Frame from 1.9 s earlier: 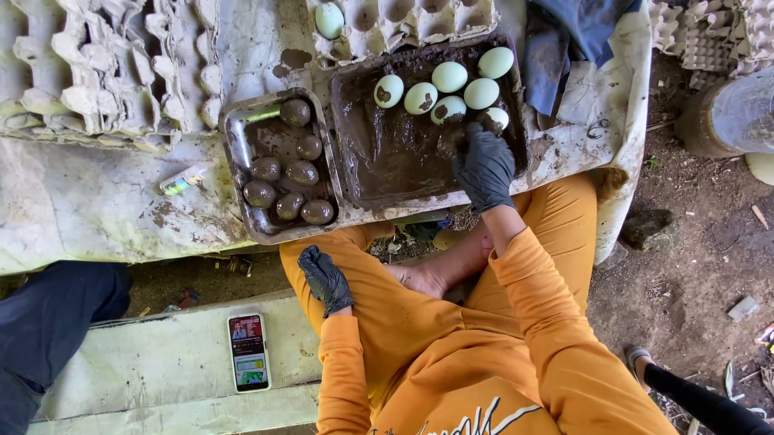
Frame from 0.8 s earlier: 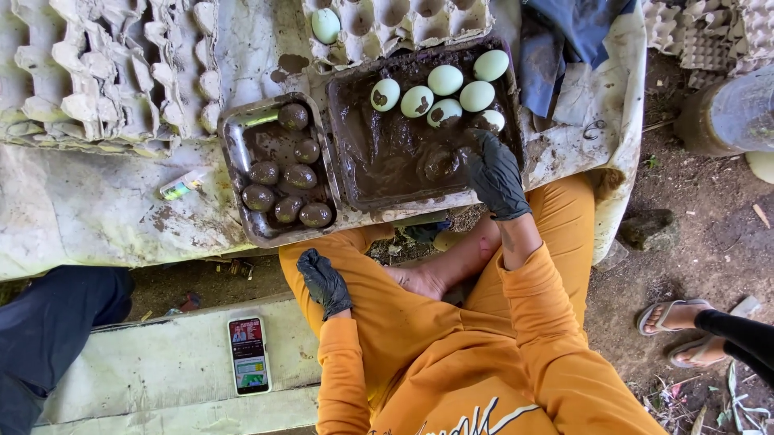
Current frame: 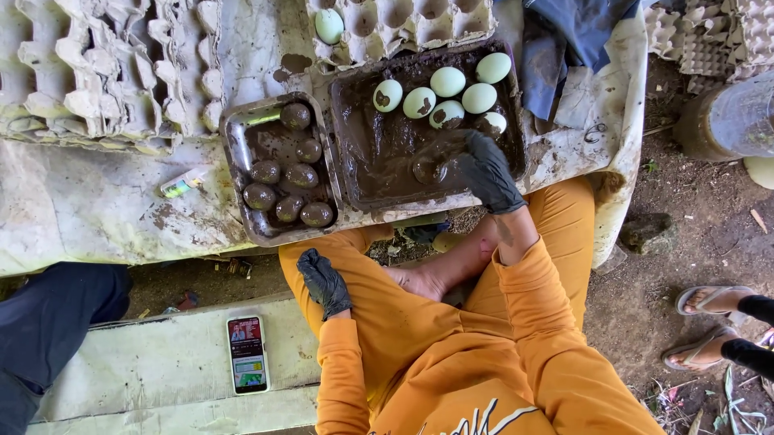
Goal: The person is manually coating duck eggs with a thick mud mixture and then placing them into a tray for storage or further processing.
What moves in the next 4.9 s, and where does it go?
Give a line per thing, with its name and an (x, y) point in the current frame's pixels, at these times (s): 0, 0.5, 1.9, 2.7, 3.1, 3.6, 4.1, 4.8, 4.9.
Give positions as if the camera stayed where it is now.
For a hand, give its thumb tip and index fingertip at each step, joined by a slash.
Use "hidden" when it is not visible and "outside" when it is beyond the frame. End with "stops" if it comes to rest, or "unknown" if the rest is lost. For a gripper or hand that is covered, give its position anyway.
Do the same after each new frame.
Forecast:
fully mud-coated duck egg: (427, 169) (425, 172) (412, 175) (387, 180) (372, 177) (380, 184) (411, 139) (440, 161) (414, 141)
right hand: (450, 164)/(454, 151) (456, 149)/(461, 127) (431, 164)/(435, 152) (391, 192)/(387, 168) (389, 160)/(399, 156) (377, 184)/(375, 165) (415, 159)/(412, 137) (411, 170)/(405, 139) (409, 173)/(399, 137)

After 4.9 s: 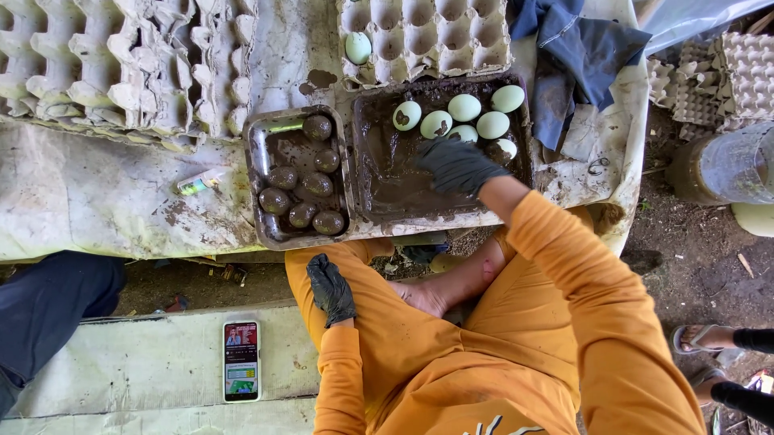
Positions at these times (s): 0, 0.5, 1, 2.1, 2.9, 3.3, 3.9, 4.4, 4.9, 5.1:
fully mud-coated duck egg: (429, 157) (448, 176) (396, 182) (434, 181) (410, 182) (438, 182) (410, 186) (412, 178) (427, 173) (430, 172)
right hand: (422, 187)/(415, 152) (447, 179)/(450, 163) (403, 207)/(392, 190) (427, 203)/(433, 187) (409, 195)/(398, 171) (415, 143)/(427, 151) (404, 191)/(408, 168) (419, 201)/(410, 191) (432, 217)/(436, 209) (453, 185)/(469, 167)

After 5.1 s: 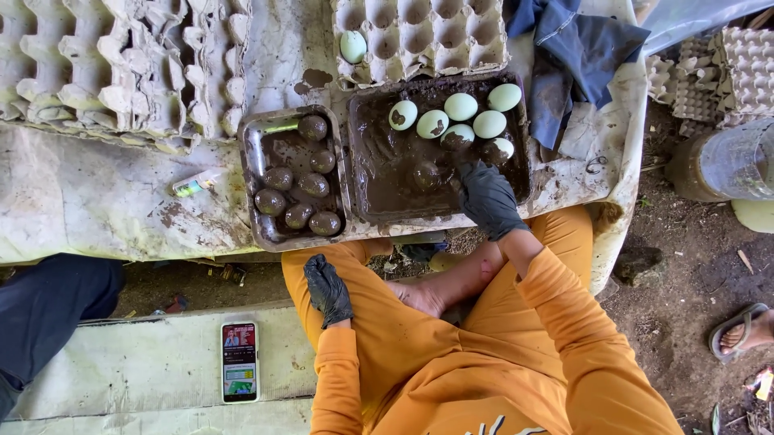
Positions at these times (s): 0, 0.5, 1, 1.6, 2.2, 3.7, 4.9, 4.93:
fully mud-coated duck egg: (427, 174) (440, 183) (432, 164) (418, 183) (429, 179) (455, 168) stops
right hand: (451, 187)/(466, 169) (431, 214)/(437, 202) (419, 192)/(422, 159) (419, 176)/(432, 148) (425, 195)/(434, 189) (469, 170)/(475, 158) (452, 184)/(458, 158) (449, 184)/(452, 157)

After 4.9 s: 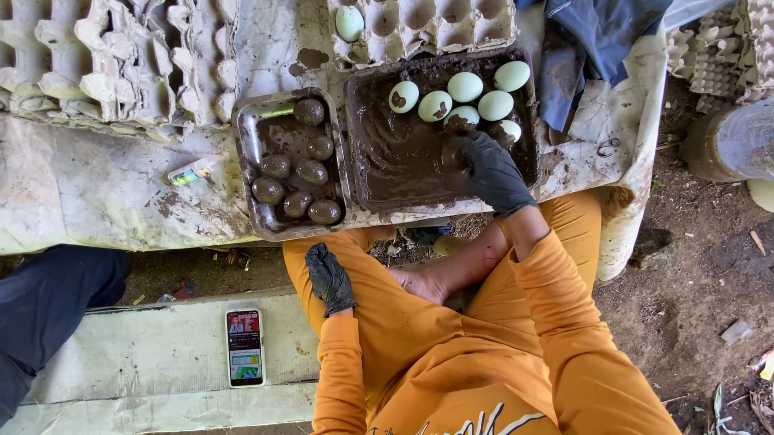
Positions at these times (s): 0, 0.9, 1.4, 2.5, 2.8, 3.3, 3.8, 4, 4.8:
fully mud-coated duck egg: (455, 153) (451, 165) (309, 145) (272, 140) stops
pale green duck egg smeared with mud: (505, 133) (505, 133) (505, 133) (507, 135) (503, 137) (464, 166) (463, 165) (456, 170) (448, 169)
right hand: (452, 171)/(456, 142) (441, 182)/(450, 142) (304, 164)/(295, 125) (510, 137)/(517, 110) (500, 157)/(509, 121) (473, 179)/(475, 157) (482, 163)/(492, 132) (459, 168)/(462, 150) (452, 192)/(438, 170)

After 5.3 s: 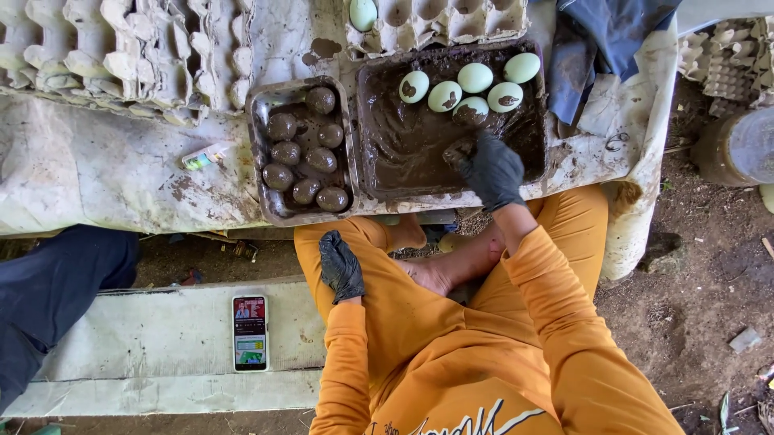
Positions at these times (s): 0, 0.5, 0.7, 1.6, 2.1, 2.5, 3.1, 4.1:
pale green duck egg smeared with mud: (458, 155) (430, 123) (422, 168) (450, 156) (443, 129) (430, 126) (395, 153) (388, 164)
right hand: (451, 161)/(472, 146) (426, 141)/(412, 114) (429, 181)/(433, 181) (440, 189)/(440, 181) (421, 170)/(425, 151) (416, 159)/(415, 108) (391, 161)/(383, 141) (390, 175)/(393, 157)

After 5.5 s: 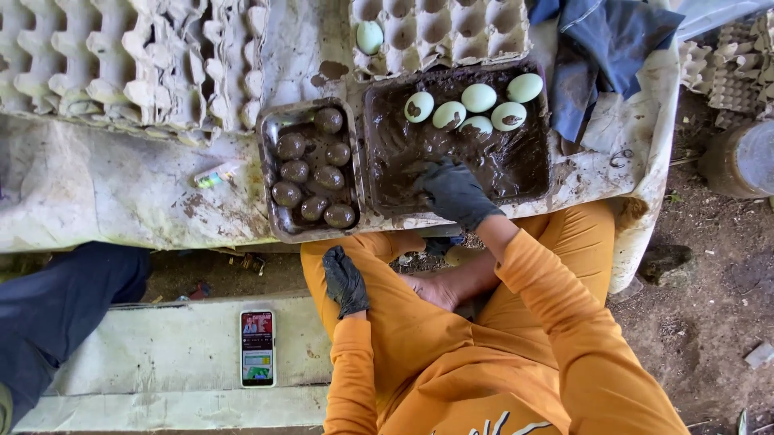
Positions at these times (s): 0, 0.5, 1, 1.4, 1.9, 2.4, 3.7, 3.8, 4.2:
pale green duck egg smeared with mud: (422, 180) (447, 170) (484, 162) (461, 164) (432, 178) (450, 177) (438, 176) (433, 175) (419, 171)
right hand: (419, 199)/(419, 187) (439, 189)/(445, 178) (481, 157)/(484, 142) (472, 176)/(482, 157) (417, 181)/(420, 158) (495, 177)/(501, 152) (444, 186)/(446, 162) (441, 171)/(443, 142) (411, 188)/(419, 156)

